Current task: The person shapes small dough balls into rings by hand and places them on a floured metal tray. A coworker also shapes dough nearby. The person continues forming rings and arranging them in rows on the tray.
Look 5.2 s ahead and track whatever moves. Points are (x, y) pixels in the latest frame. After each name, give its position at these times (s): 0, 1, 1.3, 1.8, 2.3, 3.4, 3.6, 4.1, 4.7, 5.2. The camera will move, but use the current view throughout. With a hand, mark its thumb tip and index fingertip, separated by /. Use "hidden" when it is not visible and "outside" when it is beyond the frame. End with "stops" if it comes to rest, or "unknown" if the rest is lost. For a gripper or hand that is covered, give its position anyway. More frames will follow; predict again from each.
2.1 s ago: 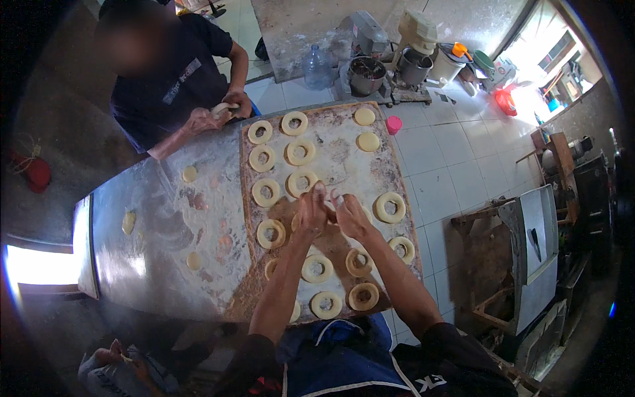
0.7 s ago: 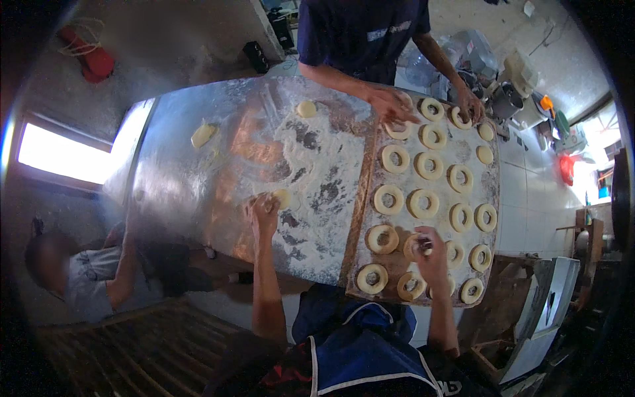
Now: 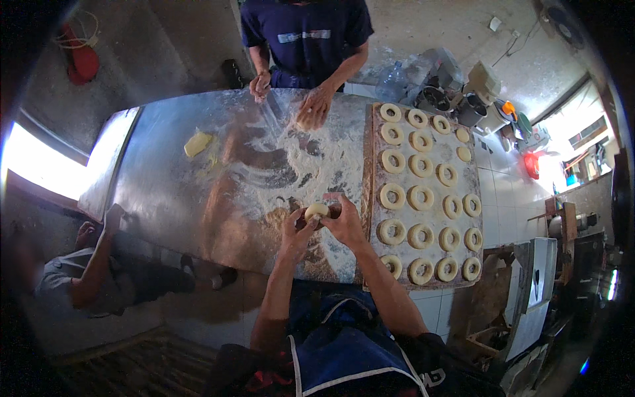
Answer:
dough piece: (316, 211) (377, 196) (411, 193) (448, 189) (465, 186) (469, 178) stops
dough piece: (463, 154) (463, 154) (463, 154) (463, 154) (463, 154) (463, 154) (463, 154) (459, 154) (347, 198) (316, 208)
left hand: (315, 218)/(313, 209) (347, 182)/(355, 185) (386, 176)/(392, 180) (434, 175)/(433, 181) (455, 170)/(454, 178) (462, 173)/(458, 162) (444, 176)/(440, 169) (419, 211)/(418, 202) (316, 250)/(312, 244) (308, 216)/(304, 210)
right hand: (320, 218)/(325, 197) (380, 180)/(372, 202) (416, 183)/(409, 202) (454, 181)/(446, 200) (471, 181)/(464, 196) (462, 217)/(467, 202) (439, 227)/(444, 211) (460, 156)/(463, 152) (349, 200)/(350, 192) (321, 211)/(325, 201)

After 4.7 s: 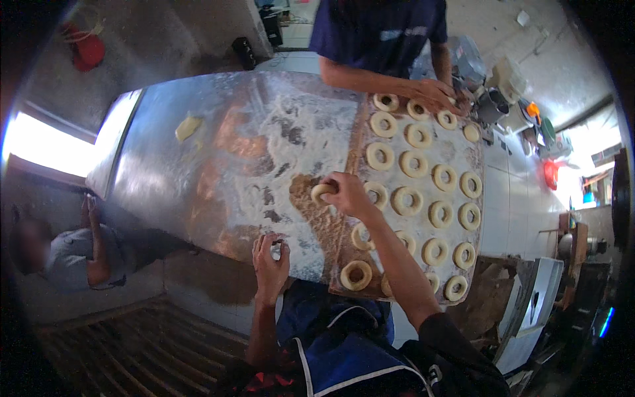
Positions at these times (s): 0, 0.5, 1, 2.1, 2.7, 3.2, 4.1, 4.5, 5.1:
dough piece: (323, 194) (289, 201) (287, 211) (388, 198) (457, 181) (478, 151) (474, 156) stops
floured metal tray: (420, 194) (420, 194) (420, 194) (420, 194) (420, 194) (420, 194) (401, 191) (413, 189) (424, 192)
left hand: (283, 245)/(279, 238) (281, 209)/(279, 201) (284, 208)/(282, 194) (367, 178)/(374, 184) (445, 160)/(444, 165) (467, 130)/(460, 133) (354, 207)/(344, 201) (325, 279)/(321, 273) (337, 278)/(324, 266)
right hand: (326, 195)/(329, 186) (295, 204)/(300, 194) (285, 218)/(293, 194) (390, 197)/(393, 214) (461, 178)/(455, 193) (476, 158)/(482, 155) (463, 284)/(460, 288) (465, 276)/(465, 275) (465, 272)/(462, 268)

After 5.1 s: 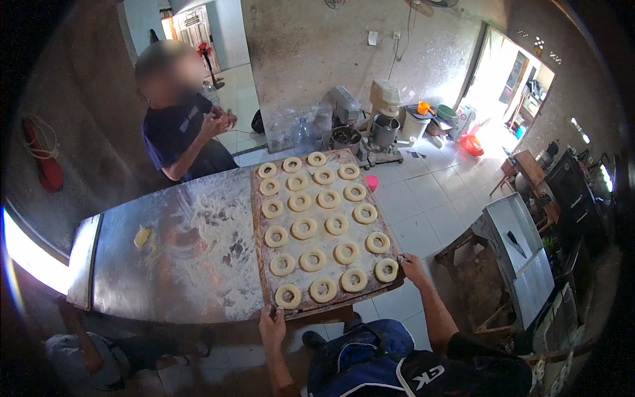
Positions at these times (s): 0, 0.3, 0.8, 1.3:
floured metal tray: (319, 218) (313, 221) (303, 224) (308, 225)
left hand: (280, 309)/(269, 306) (279, 314)/(263, 311) (264, 312)/(251, 314) (262, 312)/(253, 315)

